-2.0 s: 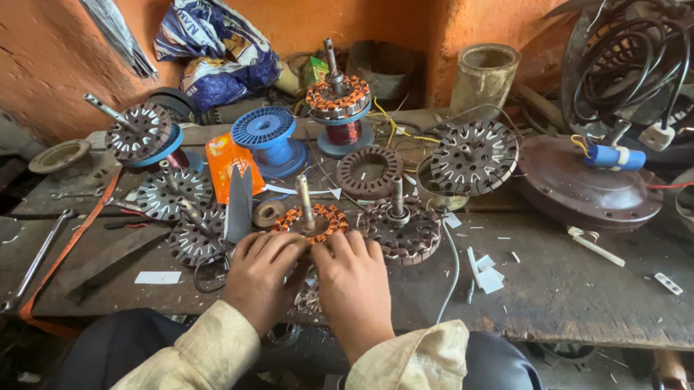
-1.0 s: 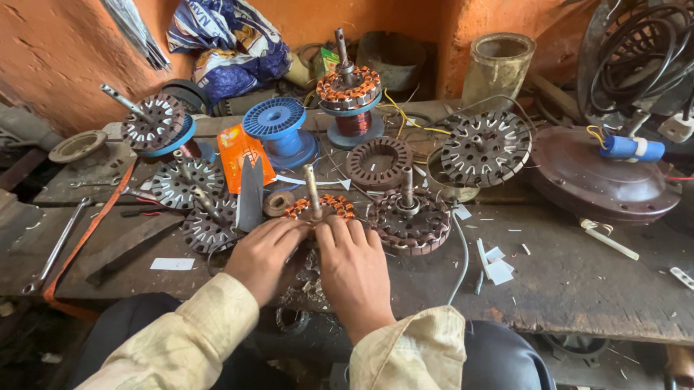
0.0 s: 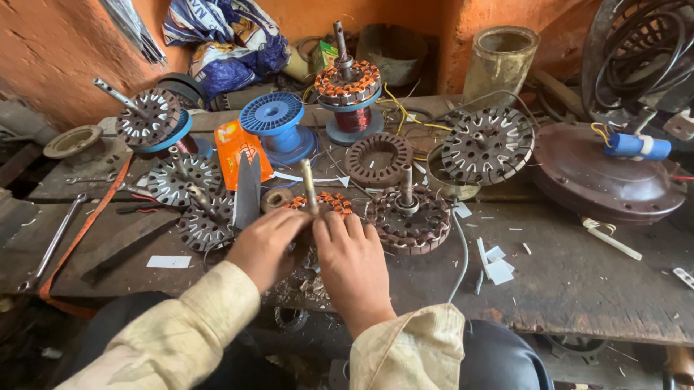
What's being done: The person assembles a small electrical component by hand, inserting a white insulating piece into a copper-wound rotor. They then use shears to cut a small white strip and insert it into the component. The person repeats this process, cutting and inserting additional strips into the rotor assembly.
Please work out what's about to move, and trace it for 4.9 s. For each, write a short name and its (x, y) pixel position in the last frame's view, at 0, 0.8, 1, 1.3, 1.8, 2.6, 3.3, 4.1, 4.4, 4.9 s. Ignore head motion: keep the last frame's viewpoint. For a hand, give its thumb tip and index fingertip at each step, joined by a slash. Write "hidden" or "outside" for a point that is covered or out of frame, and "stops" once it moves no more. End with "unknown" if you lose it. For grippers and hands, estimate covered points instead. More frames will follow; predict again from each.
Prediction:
left hand: (291, 247)/(311, 215) (306, 215)/(299, 175) (304, 213)/(297, 190) (306, 217)/(300, 199) (311, 214)/(301, 197) (312, 213)/(300, 195) (312, 214)/(304, 191) (309, 215)/(297, 200) (306, 215)/(298, 199) (301, 213)/(298, 198)
right hand: (328, 244)/(321, 219) (321, 214)/(320, 190) (321, 215)/(326, 197) (329, 226)/(324, 199) (328, 222)/(326, 213) (323, 209)/(327, 205) (327, 209)/(324, 199) (321, 210)/(321, 199) (320, 209)/(321, 200) (318, 213)/(316, 203)

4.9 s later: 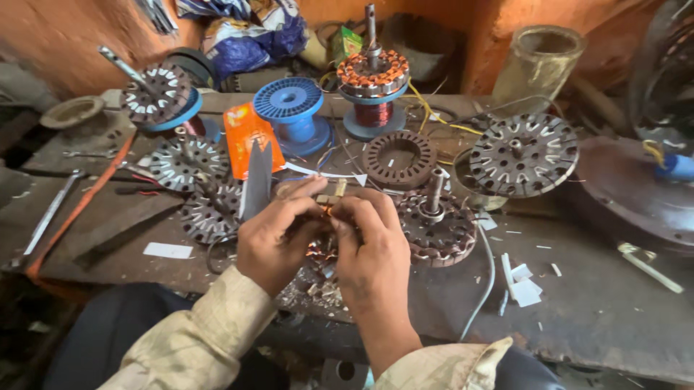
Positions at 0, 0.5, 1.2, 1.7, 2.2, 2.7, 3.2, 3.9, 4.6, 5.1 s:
copper-wound rotor with shaft: (323, 225) (319, 224) (309, 219) (305, 225) (302, 223) (305, 220) (306, 222) (305, 223) (311, 221) (311, 220)
left hand: (318, 217)/(317, 201) (315, 215)/(314, 201) (312, 218)/(306, 204) (311, 219)/(303, 207) (308, 219)/(298, 202) (310, 216)/(302, 198) (309, 215)/(300, 193) stops
right hand: (339, 221)/(338, 208) (336, 219)/(329, 200) (329, 219)/(330, 206) (327, 225)/(322, 207) (321, 227)/(322, 208) (321, 227)/(324, 204) (323, 226)/(324, 198) (317, 225)/(325, 197) stops

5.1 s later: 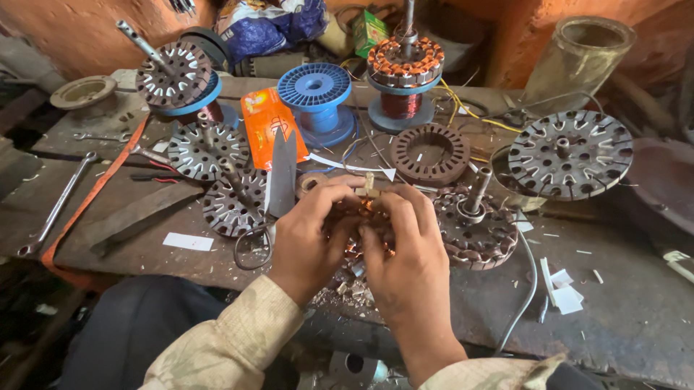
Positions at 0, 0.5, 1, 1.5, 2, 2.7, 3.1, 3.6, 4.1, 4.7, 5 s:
left hand: (353, 213)/(350, 192) (358, 207)/(354, 171) (353, 206)/(353, 172) (350, 209)/(353, 187) (348, 214)/(352, 183) (344, 220)/(348, 192) (344, 218)/(346, 197) (346, 217)/(353, 190) stops
right hand: (365, 231)/(379, 199) (376, 221)/(379, 185) (371, 210)/(381, 181) (367, 211)/(377, 196) (364, 215)/(375, 198) (360, 222)/(373, 204) (362, 221)/(375, 200) (362, 227)/(380, 198) (357, 229)/(373, 196) (358, 228)/(376, 193) (361, 230)/(377, 200)

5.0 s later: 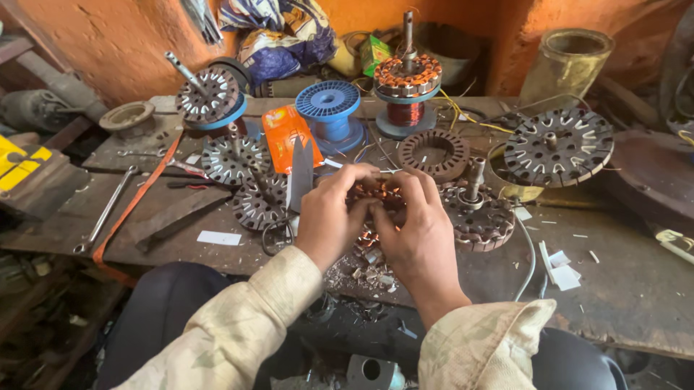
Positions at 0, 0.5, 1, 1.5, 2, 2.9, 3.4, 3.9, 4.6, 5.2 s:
copper-wound rotor with shaft: (374, 209) (372, 209) (378, 211) (375, 211) (376, 213) (381, 212) (381, 213) (381, 212) (365, 204) (361, 203)
left hand: (367, 196)/(369, 174) (371, 197)/(370, 173) (379, 200)/(375, 174) (379, 199)/(375, 172) (378, 199)/(368, 175) (376, 204)/(373, 168) (376, 208)/(375, 177) (390, 212)/(376, 173) (382, 196)/(361, 154) (359, 182)/(336, 143)
right hand: (376, 208)/(389, 181) (381, 208)/(392, 178) (383, 217)/(398, 181) (382, 216)/(397, 179) (377, 223)/(406, 171) (385, 375)/(411, 328) (384, 373)/(399, 334) (402, 223)/(419, 188) (386, 212)/(396, 160) (398, 200)/(409, 149)

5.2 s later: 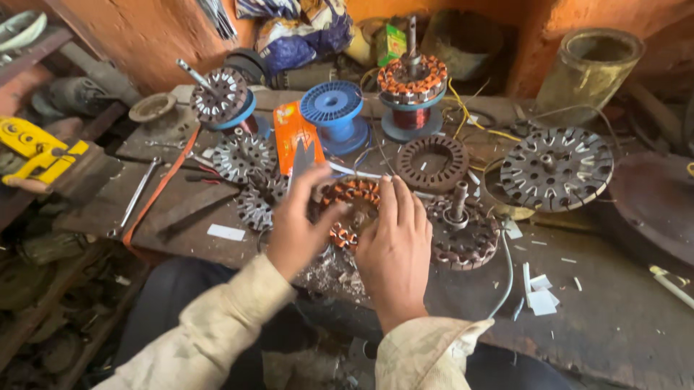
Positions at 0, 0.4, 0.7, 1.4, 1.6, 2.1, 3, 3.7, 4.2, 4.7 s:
large metal shears: (300, 179) (298, 212) (294, 214) (301, 284) (293, 287) (289, 291) (271, 311) (266, 295) (273, 295) (275, 294)
white insulating strip: (226, 232) (226, 232) (226, 237) (239, 241) (237, 237) (237, 241) (246, 185) (265, 206) (287, 217) (287, 217)
left hand: (345, 203)/(324, 168) (215, 223)/(209, 210) (235, 250)/(234, 226) (237, 247)/(233, 234) (235, 245)/(234, 233) (236, 247)/(233, 234) (223, 204)/(222, 188) (230, 222)/(235, 209) stops
right hand: (378, 224)/(390, 178) (286, 251)/(302, 224) (282, 256)/(310, 215) (288, 339)/(320, 280) (285, 351)/(311, 290) (281, 353)/(303, 292) (242, 353)/(272, 317) (248, 342)/(267, 303) (251, 341)/(270, 300) (253, 345)/(272, 303)

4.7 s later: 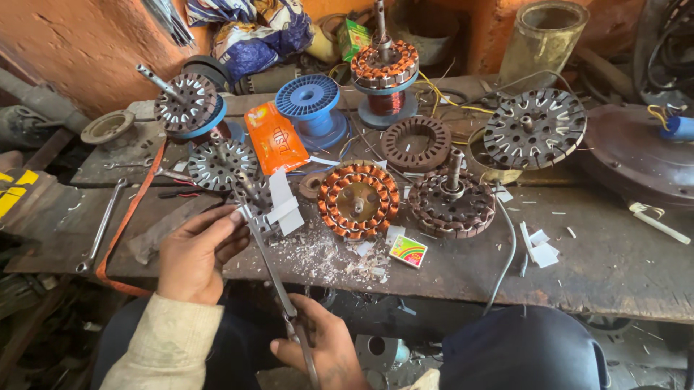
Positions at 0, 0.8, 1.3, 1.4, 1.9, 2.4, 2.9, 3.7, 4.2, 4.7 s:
large metal shears: (282, 296) (283, 304) (285, 302) (287, 301) (286, 302) (288, 304) (286, 307) (450, 259) (506, 227) (496, 212)
small white insulating piece: (241, 216) (232, 214) (242, 214) (243, 213) (238, 214) (227, 213) (242, 215) (251, 209) (298, 184) (337, 147)
left hand: (230, 220)/(233, 209) (223, 218)/(226, 201) (231, 223)/(235, 211) (231, 222)/(235, 210) (227, 221)/(232, 209) (223, 219)/(226, 203) (231, 221)/(234, 209) (242, 216)/(239, 208) (297, 191)/(306, 173) (330, 149)/(333, 142)
right hand: (275, 349)/(284, 303) (279, 358)/(287, 307) (284, 355)/(285, 306) (285, 351)/(285, 305) (288, 345)/(288, 303) (284, 351)/(289, 301) (282, 352)/(284, 305) (423, 287)/(470, 260) (498, 257)/(525, 234) (344, 154)/(338, 132)

